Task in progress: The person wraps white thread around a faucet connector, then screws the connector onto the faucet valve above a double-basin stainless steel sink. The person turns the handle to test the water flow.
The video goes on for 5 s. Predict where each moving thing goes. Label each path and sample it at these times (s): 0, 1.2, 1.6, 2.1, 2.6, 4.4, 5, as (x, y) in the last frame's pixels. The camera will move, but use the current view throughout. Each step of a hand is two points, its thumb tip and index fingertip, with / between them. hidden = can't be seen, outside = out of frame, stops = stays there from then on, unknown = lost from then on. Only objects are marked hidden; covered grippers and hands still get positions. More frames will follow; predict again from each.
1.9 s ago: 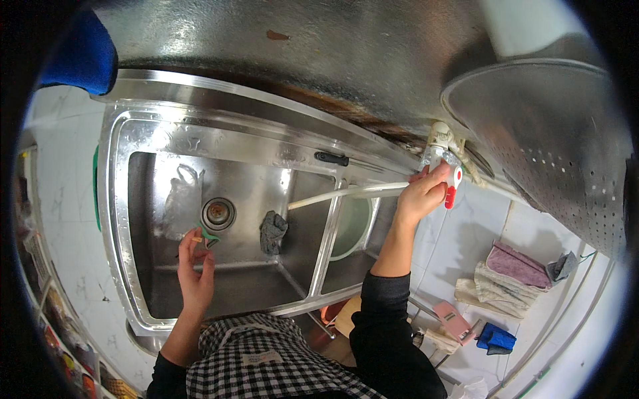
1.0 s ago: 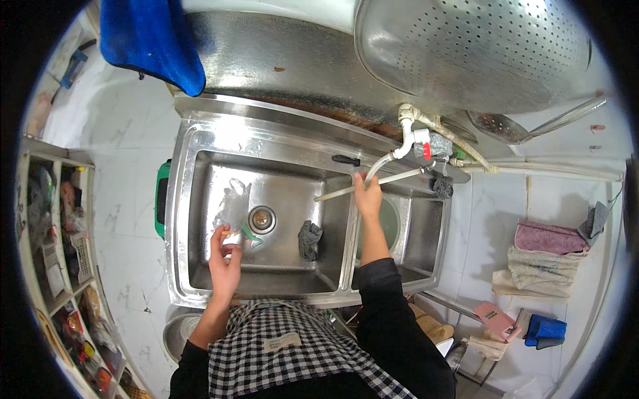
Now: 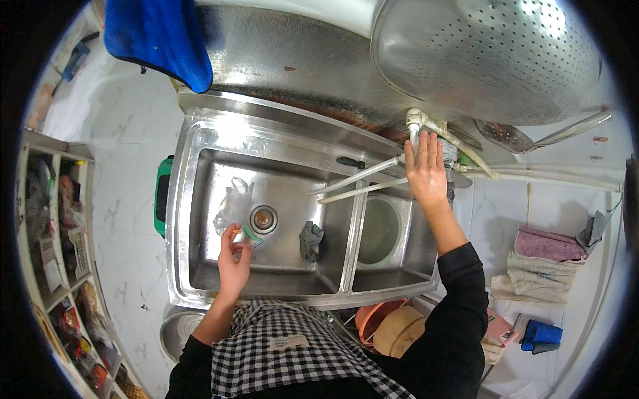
small tan and white stub: (238, 230) (226, 219) (226, 222) (218, 229) (212, 236) (223, 222) (225, 225)
left hand: (247, 246)/(235, 226) (234, 237)/(223, 217) (235, 237)/(225, 216) (228, 243)/(216, 223) (224, 251)/(209, 231) (231, 238)/(221, 217) (234, 239)/(222, 218)
right hand: (414, 159)/(412, 141) (425, 137)/(403, 148) (427, 136)/(405, 139) (426, 136)/(407, 131) (413, 161)/(407, 153) (416, 134)/(411, 138) (416, 132)/(406, 132)

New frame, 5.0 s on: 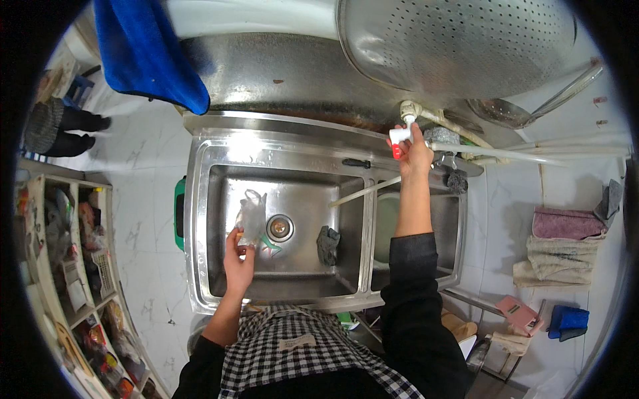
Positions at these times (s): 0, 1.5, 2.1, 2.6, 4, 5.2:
small tan and white stub: (240, 234) (251, 235) (256, 233) (259, 233) (249, 233) (253, 231)
left hand: (249, 248)/(237, 229) (260, 247)/(249, 230) (265, 244)/(253, 228) (268, 246)/(257, 229) (259, 246)/(247, 229) (262, 242)/(251, 225)
right hand: (414, 124)/(405, 126) (414, 140)/(414, 133) (401, 138)/(410, 129) (394, 131)/(410, 130) (380, 176)/(384, 177) (414, 132)/(411, 140)

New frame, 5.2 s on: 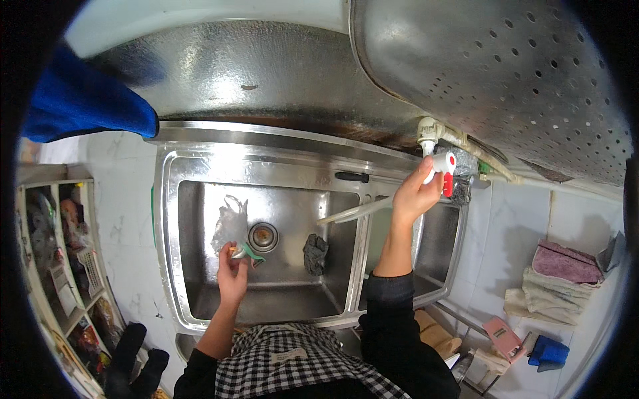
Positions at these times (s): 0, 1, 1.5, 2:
white faucet with red handle and long spout: (431, 172) (424, 187) stops
small tan and white stub: (233, 249) (197, 287) (182, 304) (144, 306)
left hand: (243, 262)/(230, 243) (238, 296)/(230, 276) (186, 316)/(180, 302) (144, 306)/(142, 301)
right hand: (429, 158)/(424, 163) (314, 276)/(322, 268) (268, 290)/(271, 281) (196, 300)/(202, 292)

